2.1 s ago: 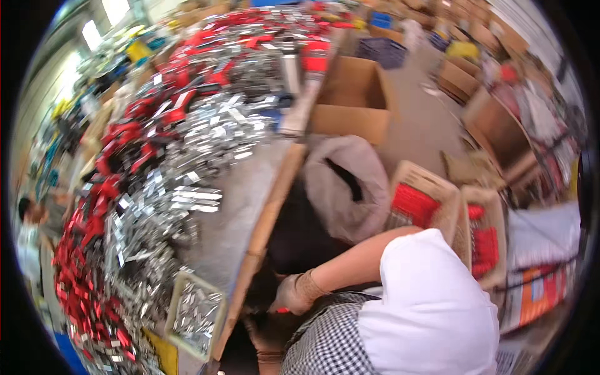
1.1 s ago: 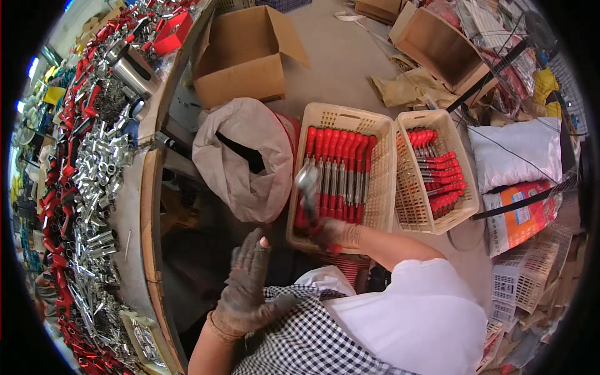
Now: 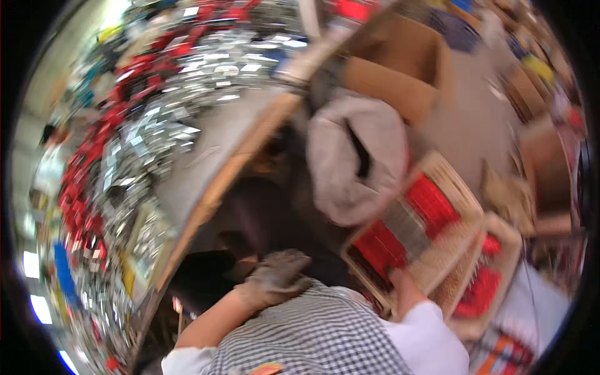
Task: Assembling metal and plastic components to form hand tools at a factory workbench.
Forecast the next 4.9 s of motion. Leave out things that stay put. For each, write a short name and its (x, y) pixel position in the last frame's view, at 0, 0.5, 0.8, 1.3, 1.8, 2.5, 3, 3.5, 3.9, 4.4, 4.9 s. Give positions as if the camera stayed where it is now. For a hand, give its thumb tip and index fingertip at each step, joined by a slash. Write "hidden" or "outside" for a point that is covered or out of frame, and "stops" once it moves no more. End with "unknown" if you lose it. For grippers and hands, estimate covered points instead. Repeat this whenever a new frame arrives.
slim steel shaft: hidden hidden hidden hidden (167, 139) (197, 178) (184, 172) (193, 180) (200, 178) (195, 175) (190, 166)
left hand: (313, 284)/(310, 258) (277, 282)/(275, 257) (221, 286)/(224, 268) (212, 312)/(205, 313) (220, 303)/(208, 308) (208, 298)/(196, 305) (226, 304)/(211, 306) stops
right hand: (387, 261)/(386, 262) (371, 232)/(368, 235) (210, 187)/(208, 179) (156, 129)/(158, 123) (164, 142)/(157, 139) (180, 164)/(190, 177) (172, 155)/(176, 172) (177, 157)/(180, 172) (181, 156)/(185, 164) (178, 156)/(182, 163) (175, 147)/(177, 157)

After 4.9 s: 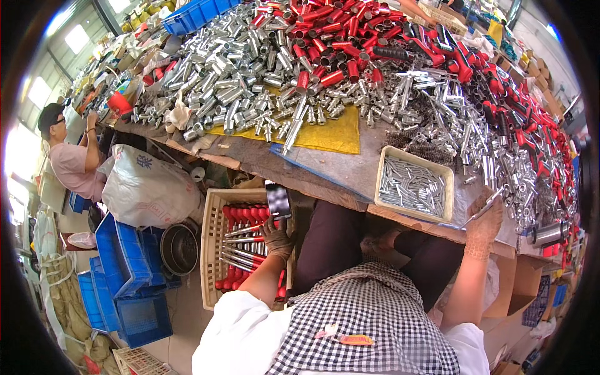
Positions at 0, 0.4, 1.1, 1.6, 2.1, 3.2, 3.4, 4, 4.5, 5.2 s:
slim steel shaft: (485, 207) (481, 209) (482, 210) (479, 202) (476, 199) (474, 198) (476, 197) (478, 206) (483, 208) (409, 259)
left hand: (296, 233)/(281, 218) (296, 232)/(285, 215) (295, 232)/(280, 217) (296, 233)/(282, 217) (296, 232)/(279, 217) (295, 233)/(283, 217) (294, 230)/(279, 214) (302, 117)/(289, 106) (292, 62)/(279, 57) (408, 264)/(414, 240)
right hand: (497, 193)/(485, 189) (493, 196)/(482, 192) (499, 197)/(487, 189) (481, 196)/(480, 187) (468, 201)/(469, 194) (470, 201)/(471, 193) (473, 198)/(473, 191) (484, 204)/(475, 200) (484, 212)/(472, 206) (407, 255)/(403, 237)

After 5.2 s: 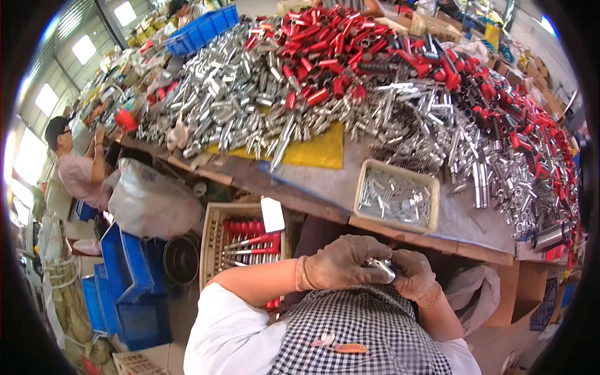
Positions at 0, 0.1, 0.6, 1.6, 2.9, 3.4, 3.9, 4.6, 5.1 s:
slim steel shaft: (388, 272) (386, 273) (377, 286) (465, 230) (470, 219) (479, 220) (473, 222) (468, 213) (461, 208)
left hand: (384, 277)/(391, 253) (387, 281)/(391, 256) (383, 277)/(388, 253) (298, 243)/(286, 230) (284, 238)/(264, 225) (287, 232)/(268, 216) (291, 234)/(275, 216) (282, 228)/(264, 214) (298, 147)/(283, 131)
right hand: (388, 268)/(385, 251) (380, 277)/(375, 260) (368, 292)/(367, 286) (455, 230)/(463, 219) (481, 221)/(486, 209) (489, 217)/(491, 209) (481, 226)/(486, 218) (457, 218)/(462, 208) (465, 222)/(463, 217)

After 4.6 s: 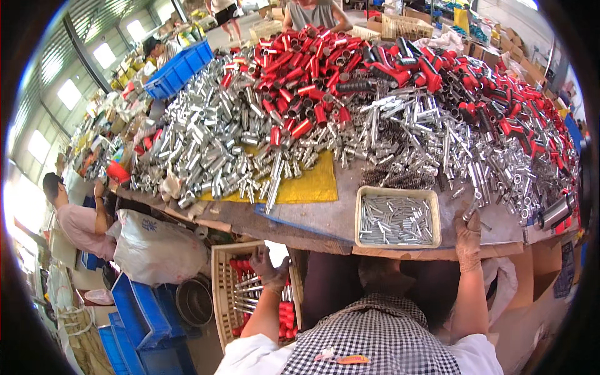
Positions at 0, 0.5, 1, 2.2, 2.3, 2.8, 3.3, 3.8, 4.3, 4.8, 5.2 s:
slim steel shaft: (471, 211) (462, 212) (468, 233) (468, 261) (468, 263) (486, 256) (483, 259) (471, 252) (444, 272) hidden hidden
chrome metal tube: (475, 184) (475, 184) (475, 184) (475, 184) (475, 184) (472, 193) (468, 204) (461, 218) (426, 260) (398, 281) (397, 291)
left hand: (288, 258)/(268, 247) (290, 181)/(272, 167) (395, 153)/(402, 135) (436, 278)/(448, 257) (467, 277)/(487, 247) (474, 194)/(473, 191) (483, 199)/(484, 194) (460, 200)/(456, 186) (410, 243)/(411, 233) (382, 281)/(391, 272) (384, 270)/(388, 278)
right hand: (460, 219)/(464, 207) (468, 226)/(466, 220) (476, 252)/(470, 239) (438, 276)/(444, 246) (453, 277)/(452, 255) (484, 271)/(486, 259) (482, 276)/(483, 263) (474, 272)/(476, 260) (436, 278)/(439, 263) (409, 295)/(417, 273) (400, 310)/(412, 261)

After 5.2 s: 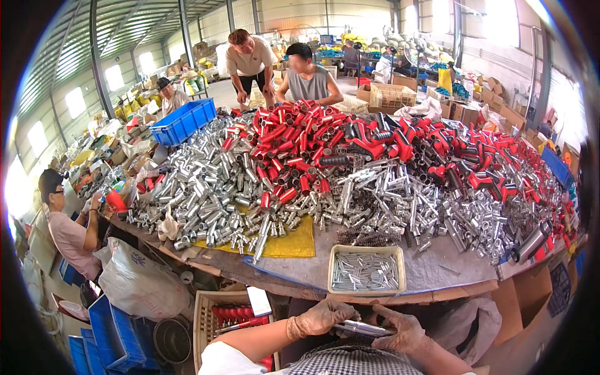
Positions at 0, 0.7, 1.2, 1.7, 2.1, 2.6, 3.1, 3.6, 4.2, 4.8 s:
chrome metal tube: (366, 329) (369, 332) (379, 325) (391, 308) (391, 318) (383, 328) (381, 330) (371, 346) (365, 343) (364, 346)
left hand: (353, 312)/(359, 320) (363, 317)/(360, 322) (348, 268)/(348, 263) (351, 261)/(353, 254) (379, 312)/(379, 307) (377, 310)/(374, 312) (368, 334)/(365, 330) (370, 353)/(364, 335) (359, 350)/(367, 334) (356, 355)/(357, 344)
right hand: (371, 347)/(381, 307) (368, 345)/(369, 329) (385, 341)/(385, 325) (394, 324)/(393, 301) (386, 330)/(387, 310) (375, 337)/(387, 310) (379, 340)/(386, 318) (368, 354)/(371, 319) (370, 354)/(362, 331) (367, 364)/(365, 334)

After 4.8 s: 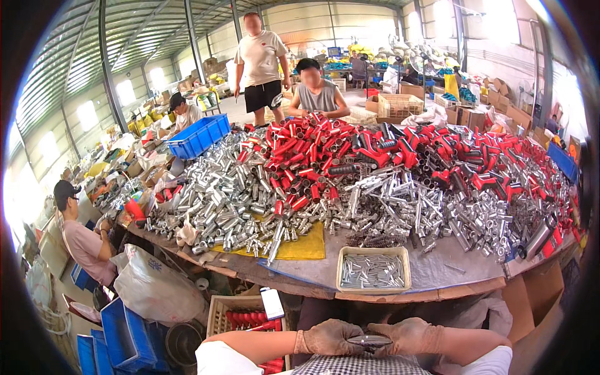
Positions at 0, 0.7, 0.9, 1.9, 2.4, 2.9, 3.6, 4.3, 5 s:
chrome metal tube: (370, 340) (379, 346) (380, 348) (376, 341) (408, 295) (447, 246) (433, 255) (415, 271) (415, 265)
left hand: (362, 350)/(365, 340) (369, 356)/(369, 345) (369, 358)/(364, 348) (368, 347)/(375, 328) (331, 316)/(320, 304) (291, 317)/(270, 308) (255, 299)/(240, 296) (320, 144)/(300, 131) (317, 149)/(302, 147)
right hand: (373, 357)/(373, 330) (383, 363)/(389, 343) (385, 365)/(396, 347) (384, 351)/(378, 335) (411, 312)/(410, 293) (445, 261)/(444, 260) (430, 270)/(436, 261) (421, 290)/(425, 274) (423, 282)/(425, 265)

